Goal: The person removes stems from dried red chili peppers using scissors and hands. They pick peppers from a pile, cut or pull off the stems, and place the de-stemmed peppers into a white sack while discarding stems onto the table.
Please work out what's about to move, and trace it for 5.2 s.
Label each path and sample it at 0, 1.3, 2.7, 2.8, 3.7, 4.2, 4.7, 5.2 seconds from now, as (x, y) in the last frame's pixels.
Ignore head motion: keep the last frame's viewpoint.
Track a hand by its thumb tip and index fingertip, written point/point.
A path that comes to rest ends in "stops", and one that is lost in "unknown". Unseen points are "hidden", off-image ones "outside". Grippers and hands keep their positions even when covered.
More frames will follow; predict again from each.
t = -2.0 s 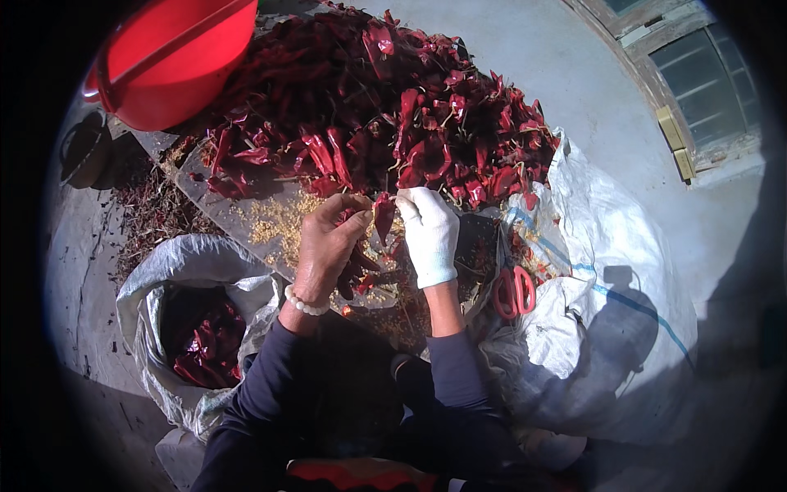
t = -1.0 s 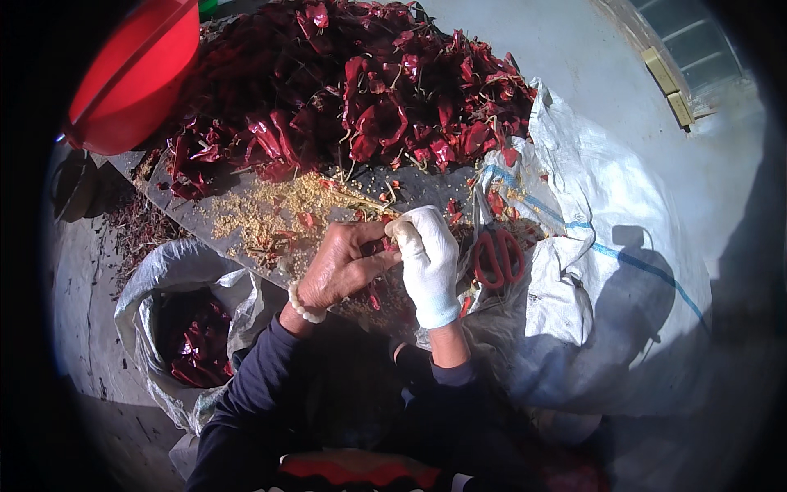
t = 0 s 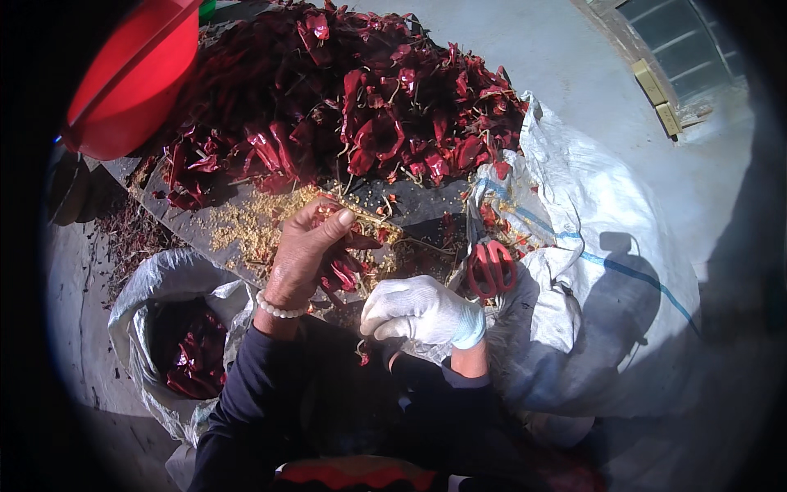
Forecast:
bunch of dried red chili peppers: (341, 258) (376, 280) (379, 276) (379, 277) (356, 267) (369, 277) (362, 270) (340, 262)
dried red chili pepper: (438, 166) (430, 206) (395, 260) (394, 261) hidden hidden hidden hidden
dried red chili pepper: hidden (405, 186) (405, 186) (405, 186) (405, 186) (405, 186) (392, 216) (384, 218)
left hand: (346, 209)/(347, 220) (403, 239)/(403, 240) (400, 272)/(395, 265) (399, 275)/(393, 268) (372, 228)/(372, 232) (394, 244)/(398, 232) (371, 230)/(379, 219) (351, 217)/(360, 218)
right hand: (378, 341)/(370, 328) (435, 217)/(448, 207) (405, 241)/(407, 244) (407, 242)/(403, 245) (439, 210)/(453, 204) (440, 214)/(453, 211) (396, 251)/(398, 236) (395, 221)/(394, 198)

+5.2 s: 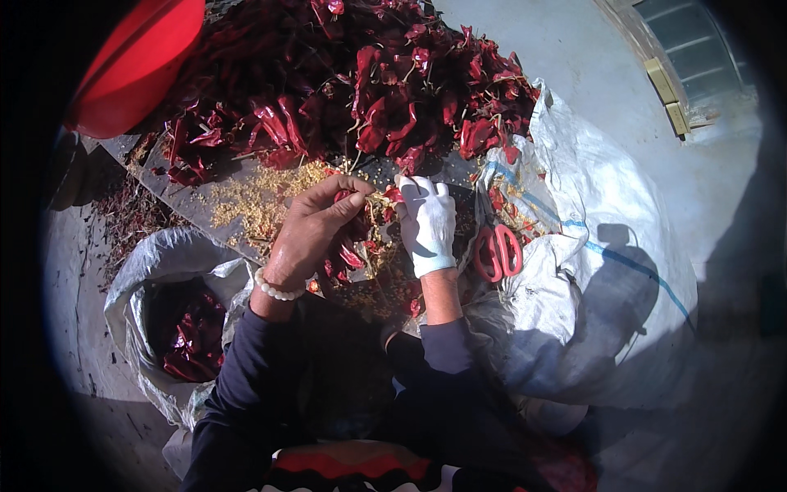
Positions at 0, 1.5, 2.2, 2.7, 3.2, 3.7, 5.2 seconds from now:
bunch of dried red chili peppers: (348, 240) (379, 248) (384, 249) (381, 243) (344, 243) (366, 246) (398, 252)
dried red chili pepper: (391, 197) (387, 231) (398, 241) hidden hidden hidden hidden
dried red chili pepper: (412, 157) (412, 157) (412, 157) (412, 157) (416, 165) (422, 188) (413, 237)
left hand: (361, 193)/(370, 195) (402, 237)/(403, 228) (396, 250)/(389, 246) (395, 225)/(390, 226) (356, 185)/(361, 197) (382, 209)/(387, 210) (404, 251)/(397, 246)
right hand: (402, 200)/(402, 176) (398, 223)/(407, 209) (415, 217)/(408, 225) (483, 206)/(472, 204) (434, 171)/(419, 144) (425, 193)/(441, 197) (428, 215)/(417, 214)

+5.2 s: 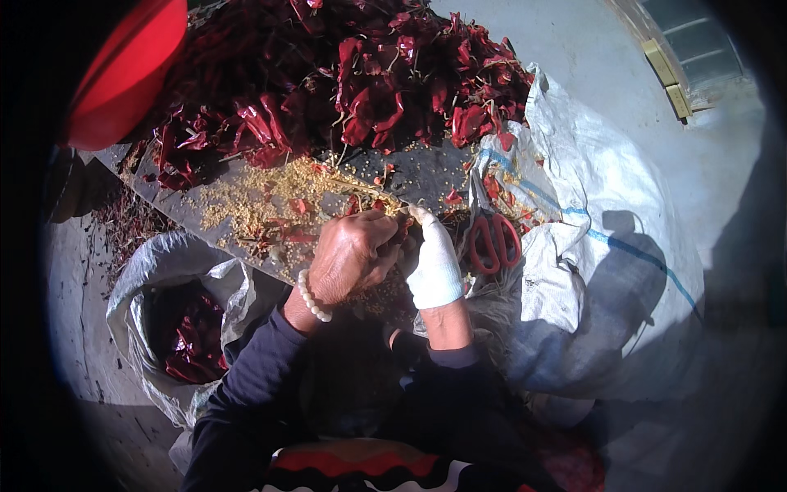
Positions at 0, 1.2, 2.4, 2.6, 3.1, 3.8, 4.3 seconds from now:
bunch of dried red chili peppers: (387, 246) (334, 227) (356, 242) (367, 234) (370, 248) (341, 236) (348, 235)
dried red chili pepper: hidden (400, 163) (353, 214) (367, 220) (374, 227) hidden hidden
glossy dried red chili pepper: hidden (382, 179) (382, 179) (382, 179) (382, 179) (400, 168) (363, 200)
left hand: (394, 245)/(386, 240) (348, 189)/(351, 189) (377, 214)/(369, 229) (381, 228)/(365, 234) (383, 233)/(372, 229) (361, 209)/(360, 209) (371, 213)/(363, 211)
right hand: (419, 207)/(409, 206) (401, 156)/(408, 147) (406, 222)/(405, 203) (380, 221)/(383, 202) (427, 198)/(414, 203) (398, 183)/(418, 153) (386, 229)/(385, 181)

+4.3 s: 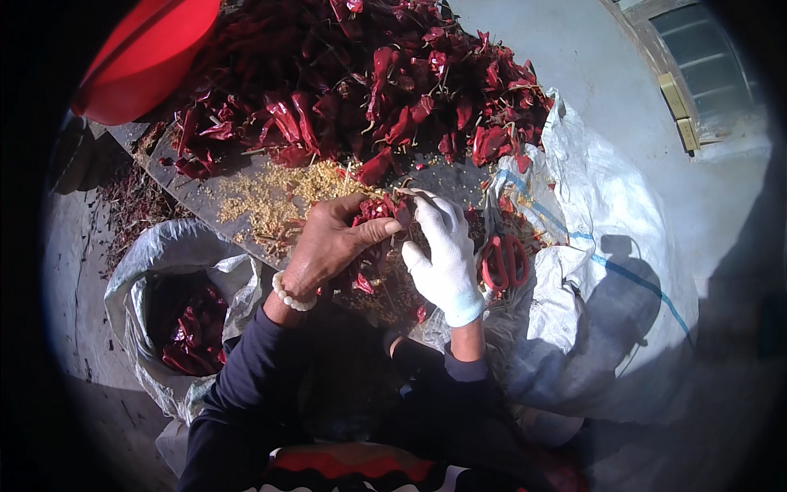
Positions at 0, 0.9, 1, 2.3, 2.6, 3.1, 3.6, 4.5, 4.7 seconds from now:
bunch of dried red chili peppers: (371, 244) (379, 237) (380, 238) (341, 224) (356, 240) (374, 244) (380, 242) (360, 224) (357, 222)
glossy dried red chili pepper: (391, 212) (385, 232) (386, 234) hidden hidden hidden hidden hidden hidden
broad dried red chili pepper: (375, 167) (375, 167) (375, 167) (386, 165) (392, 195) (383, 226) (385, 238) hidden hidden
left hand: (397, 225)/(387, 220) (396, 242)/(377, 233) (397, 244)/(378, 236) (355, 201)/(352, 204) (381, 208)/(373, 212) (394, 232)/(382, 231) (395, 240)/(385, 226) (371, 224)/(367, 222) (370, 221)/(363, 216)
right hand: (407, 241)/(413, 194) (397, 226)/(403, 213) (399, 225)/(405, 216) (394, 170)/(393, 153) (403, 201)/(413, 188) (402, 236)/(397, 227) (395, 230)/(407, 231) (489, 275)/(471, 269) (449, 214)/(452, 222)

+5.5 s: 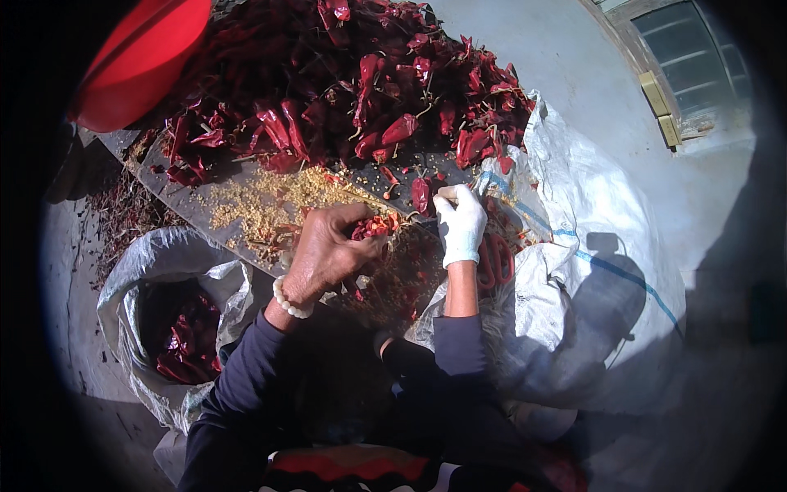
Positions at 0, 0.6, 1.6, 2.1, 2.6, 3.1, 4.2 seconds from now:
red-handled scissors: (494, 260) (494, 260) (494, 260) (494, 260) (494, 260) (483, 265) outside
bunch of dried red chili peppers: (370, 231) (373, 231) (369, 239) (380, 256) (342, 233) (344, 323) (318, 474)
short dried red chili pepper: (421, 194) (427, 181) (383, 230) (394, 251) hidden hidden hidden
left hand: (381, 242)/(374, 228) (388, 236)/(379, 229) (393, 241)/(385, 239) (394, 262)/(390, 251) (365, 229)/(365, 225) (355, 304)/(360, 297) (337, 475)/(330, 473)
right hand: (438, 197)/(443, 194) (423, 193)/(436, 190) (401, 232)/(408, 213) (407, 225)/(402, 230) (510, 228)/(500, 230) (474, 246)/(487, 232) (384, 485)/(409, 464)

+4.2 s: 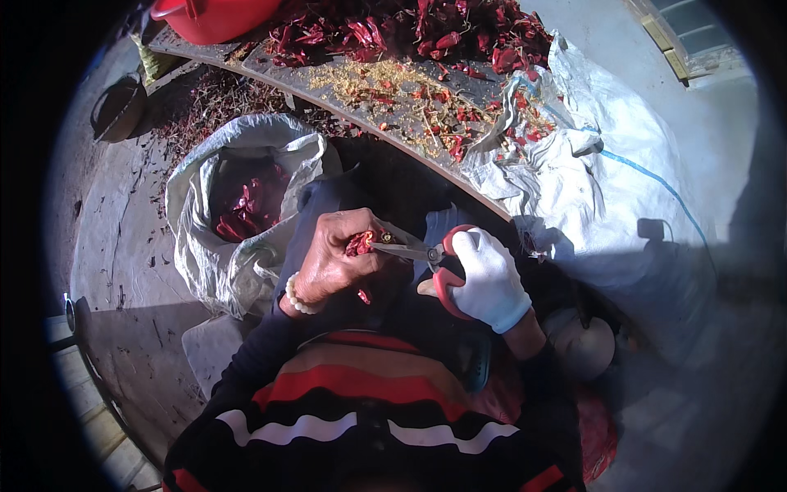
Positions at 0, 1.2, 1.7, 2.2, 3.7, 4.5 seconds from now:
red-handled scissors: (438, 257) (449, 266) (448, 287) (444, 276) (532, 119) (537, 119)
bunch of dried red chili peppers: (362, 247) (370, 254) (373, 255) (376, 256) (254, 204) hidden
left hand: (379, 252)/(372, 249) (390, 266)/(384, 256) (395, 264)/(388, 255) (393, 268)/(389, 258) (264, 202)/(255, 189) (426, 108)/(427, 93)
right hand: (422, 283)/(450, 248) (437, 287)/(462, 258) (438, 321)/(444, 296) (428, 301)/(453, 269) (519, 129)/(528, 122) (486, 80)/(488, 75)

